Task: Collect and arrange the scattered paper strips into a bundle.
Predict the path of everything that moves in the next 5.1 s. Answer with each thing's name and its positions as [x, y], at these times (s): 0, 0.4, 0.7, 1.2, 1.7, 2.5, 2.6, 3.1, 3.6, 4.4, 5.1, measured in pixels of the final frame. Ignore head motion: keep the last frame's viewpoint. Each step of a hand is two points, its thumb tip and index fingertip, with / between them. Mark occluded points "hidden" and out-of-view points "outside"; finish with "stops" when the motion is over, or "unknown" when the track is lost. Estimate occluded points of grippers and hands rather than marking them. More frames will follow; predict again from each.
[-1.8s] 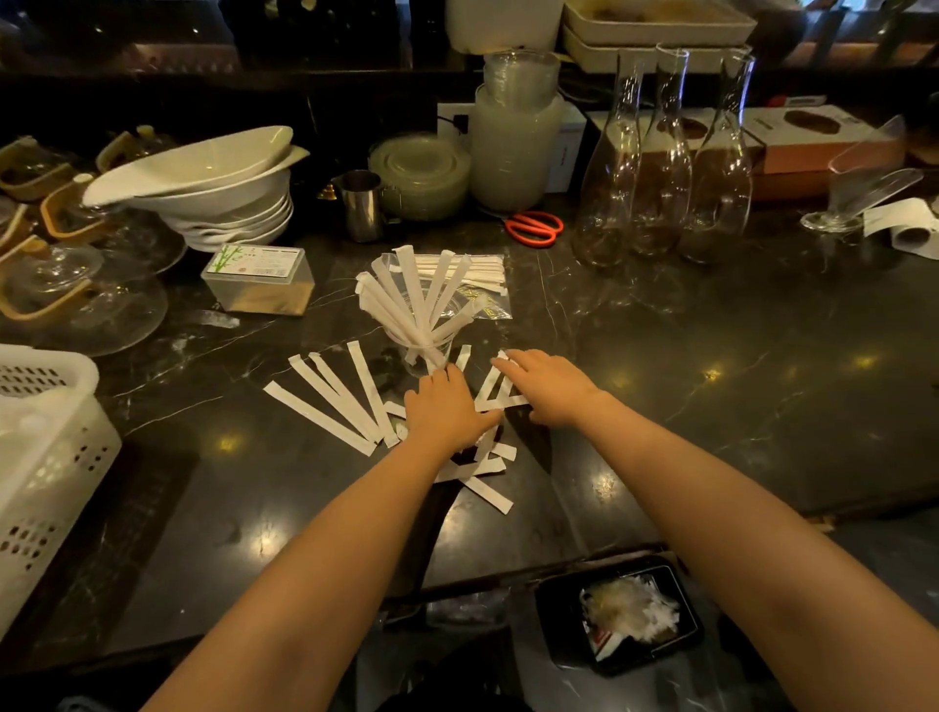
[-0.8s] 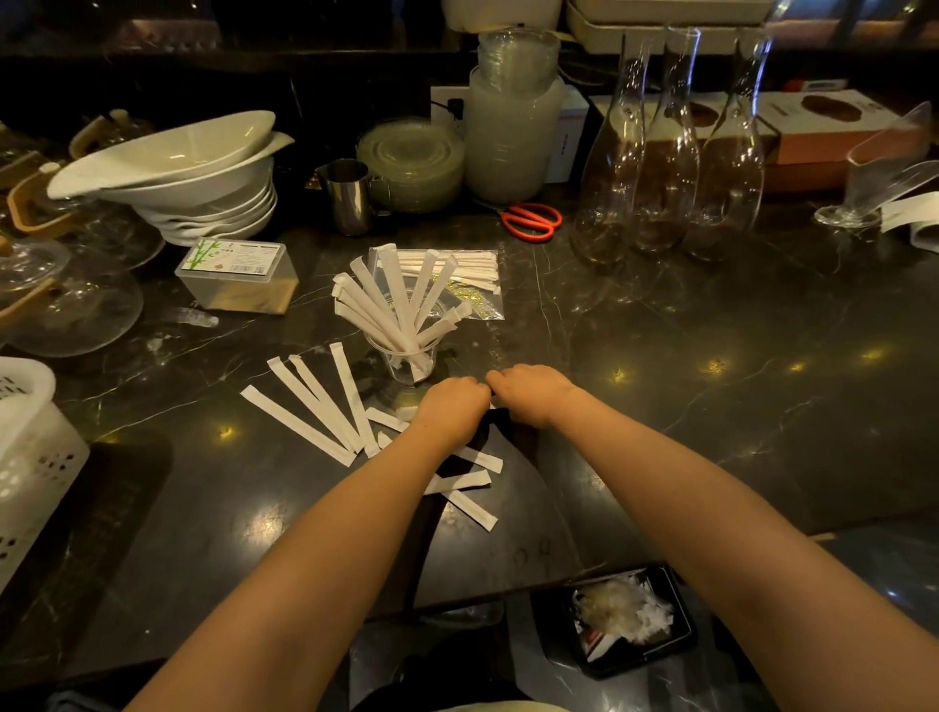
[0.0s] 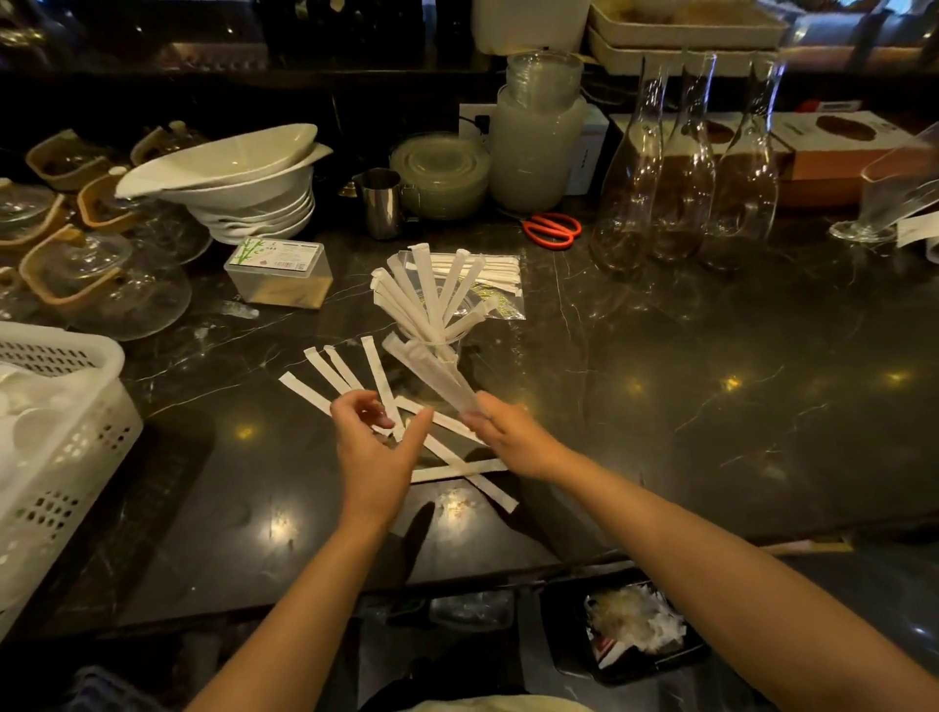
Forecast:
bundle of white paper strips: [437, 376] [398, 455] [387, 471] [319, 484] [326, 486] [354, 479] [364, 478] [373, 440] [355, 424] [247, 426] [239, 418]
left hand: [429, 404]/[386, 386] [396, 401]/[433, 413] [405, 441]/[435, 461] [313, 429]/[330, 462] [327, 436]/[338, 467] [369, 438]/[375, 454] [387, 433]/[391, 435] [387, 400]/[396, 421] [350, 384]/[383, 390] [247, 387]/[261, 399] [243, 377]/[255, 388]
right hand: [457, 416]/[462, 429] [384, 450]/[381, 483] [370, 484]/[362, 513] [424, 482]/[447, 394] [460, 460]/[466, 438] [481, 441]/[485, 448] [463, 427]/[466, 444] [401, 434]/[385, 461] [379, 434]/[374, 448] [334, 419]/[382, 365] [343, 400]/[344, 390]

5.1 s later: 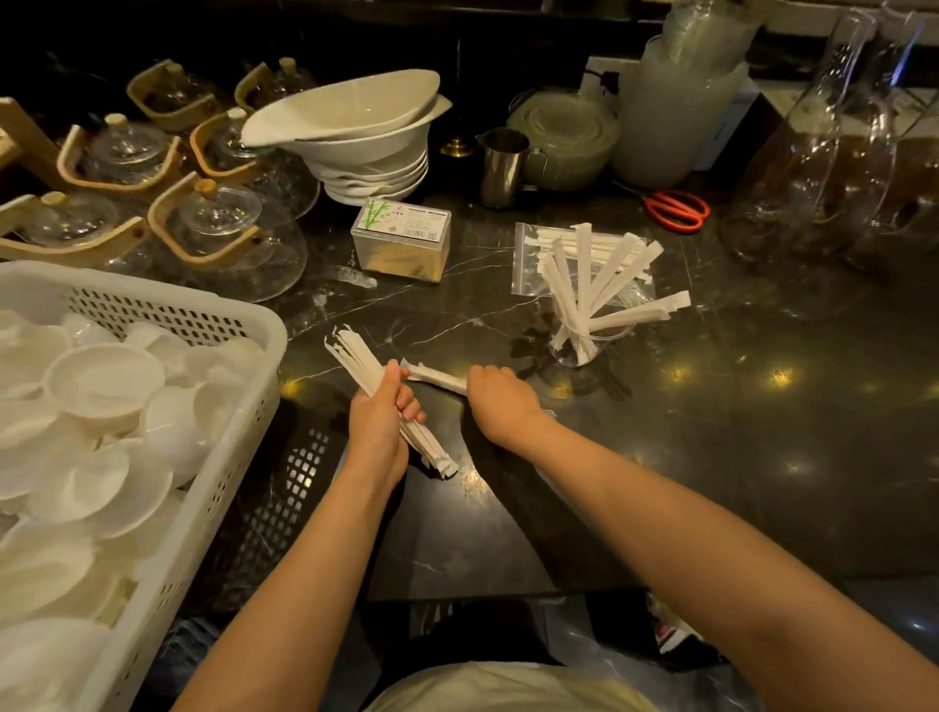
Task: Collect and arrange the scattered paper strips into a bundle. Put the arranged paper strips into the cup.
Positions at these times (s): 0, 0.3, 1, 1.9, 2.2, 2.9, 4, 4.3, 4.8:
bundle of white paper strips: [392, 404] [402, 390] [481, 356] [561, 297] [647, 227] [612, 287] [582, 282] stops
left hand: [393, 359]/[410, 373] [432, 351]/[432, 351] [514, 332]/[523, 331] [572, 343]/[578, 304] [629, 226]/[619, 163] [619, 252]/[621, 227] [594, 183]/[594, 160] [540, 205]/[531, 184] [537, 237]/[509, 231]
right hand: [485, 389]/[479, 376] [463, 373]/[462, 385] [483, 361]/[493, 311] [530, 269]/[514, 286] [633, 165]/[623, 187] [592, 262]/[599, 247] [631, 204]/[623, 187] [639, 183]/[643, 169] [612, 257]/[650, 236]

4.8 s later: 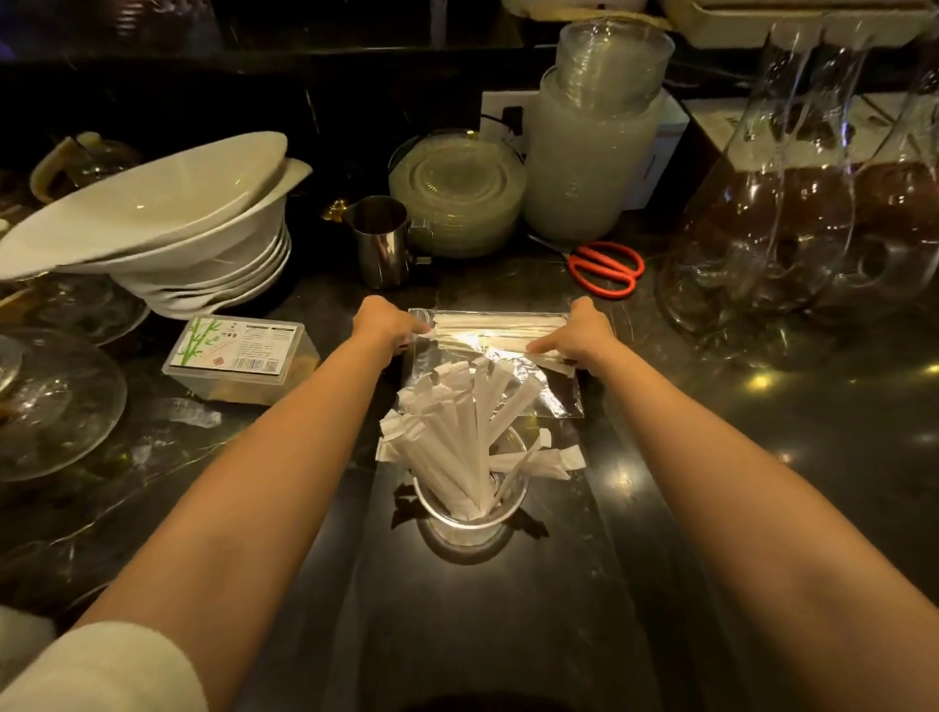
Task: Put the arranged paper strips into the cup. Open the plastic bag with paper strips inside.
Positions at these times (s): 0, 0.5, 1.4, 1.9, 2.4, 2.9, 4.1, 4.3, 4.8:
small bunch of white paper strips: [491, 335] [487, 322] [372, 338] [326, 291] [399, 581] outside outside outside outside
left hand: [429, 329]/[401, 318] [439, 322]/[434, 327] [268, 336]/[278, 331] [228, 285]/[215, 281] [287, 558]/[250, 576] outside outside outside outside
right hand: [523, 347]/[572, 309] [529, 338]/[558, 307] [494, 308]/[525, 247] [503, 258]/[542, 169] [532, 516]/[537, 502] [540, 660]/[540, 673] outside outside outside

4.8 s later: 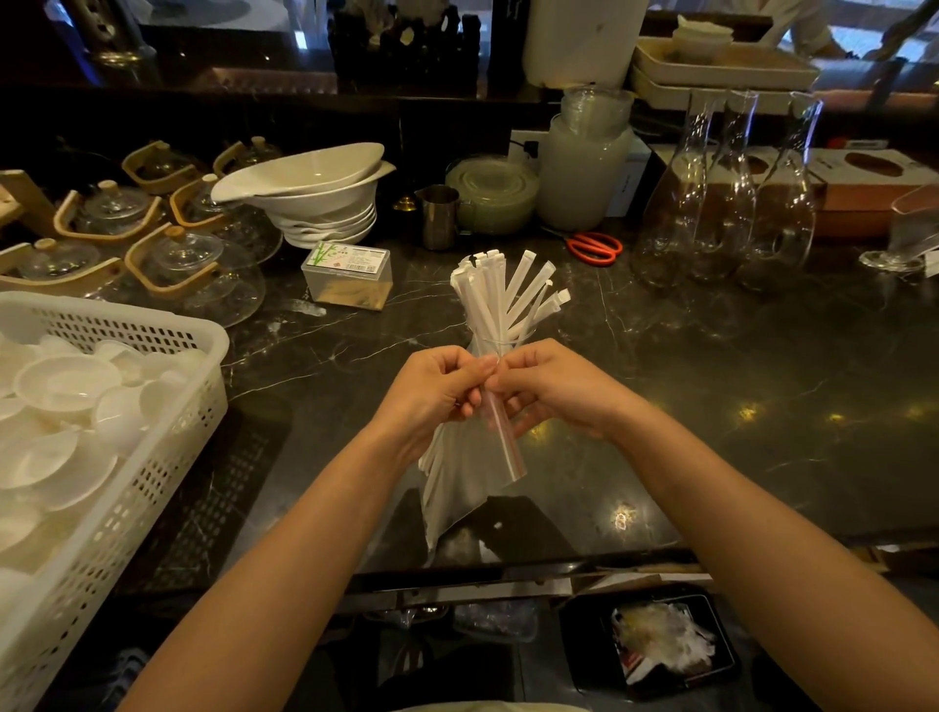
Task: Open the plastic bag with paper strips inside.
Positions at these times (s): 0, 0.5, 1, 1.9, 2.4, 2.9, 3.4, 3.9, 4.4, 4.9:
clear plastic zip bag: [469, 448] [484, 444] [484, 443] [477, 454] [457, 429] [440, 331] [436, 282] [509, 200] [517, 229] [516, 237]
small bunch of white paper strips: [448, 462] [469, 456] [467, 462] [477, 454] [442, 443] [424, 337] [428, 278] [510, 189] [513, 225] [506, 283]
left hand: [496, 354]/[493, 378] [486, 349]/[485, 382] [481, 358]/[483, 394] [425, 378]/[412, 382] [472, 357]/[457, 359] [392, 383]/[426, 426] [427, 242]/[441, 255] [523, 187]/[526, 165] [524, 211]/[527, 185] [521, 215]/[529, 190]
right hand: [482, 382]/[474, 402] [479, 359]/[471, 383] [473, 373]/[463, 391] [550, 395]/[557, 402] [463, 369]/[448, 341] [483, 257]/[458, 261] [488, 315]/[467, 258] [502, 184]/[501, 190] [514, 210]/[523, 183] [511, 215]/[516, 186]

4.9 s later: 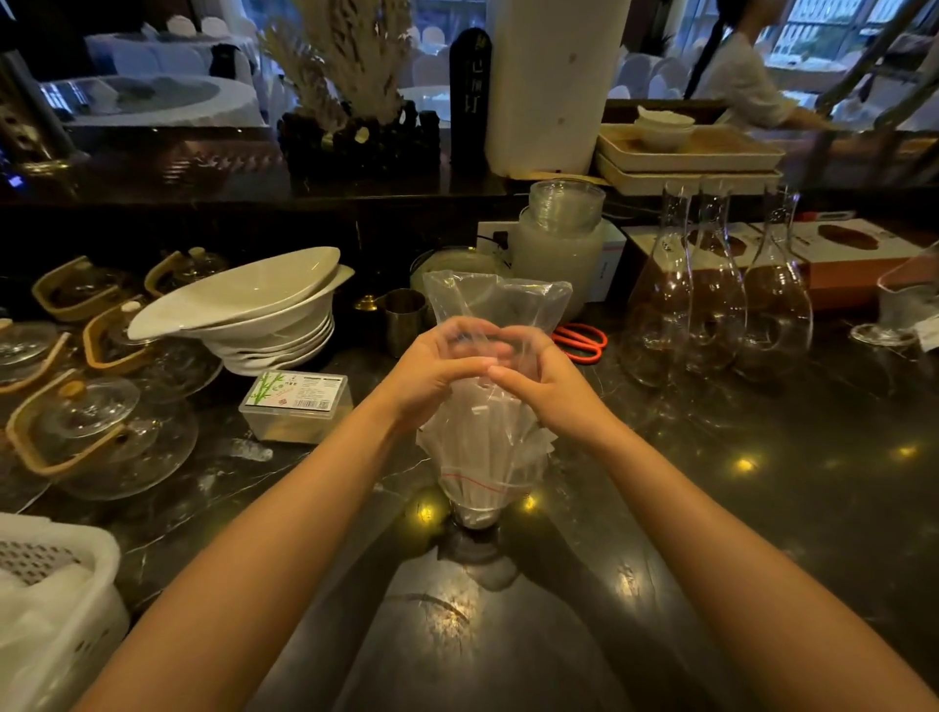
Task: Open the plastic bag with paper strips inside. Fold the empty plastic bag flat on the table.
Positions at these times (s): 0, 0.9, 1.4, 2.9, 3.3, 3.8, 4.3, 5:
clear plastic zip bag: [491, 389] [480, 257] [499, 432] [440, 704] [482, 647] [598, 446] [623, 279] [536, 377]
left hand: [496, 363]/[504, 334] [454, 177]/[479, 161] [404, 322]/[440, 342] [341, 664]/[356, 662] [388, 590]/[396, 603] [493, 422]/[495, 430] [541, 266]/[544, 284] [509, 424]/[495, 438]
right hand: [484, 366]/[488, 326] [507, 230]/[523, 201] [492, 382]/[512, 394] [532, 661]/[548, 673] [570, 589]/[560, 599] [684, 385]/[677, 357] [675, 201]/[669, 217] [506, 320]/[505, 322]

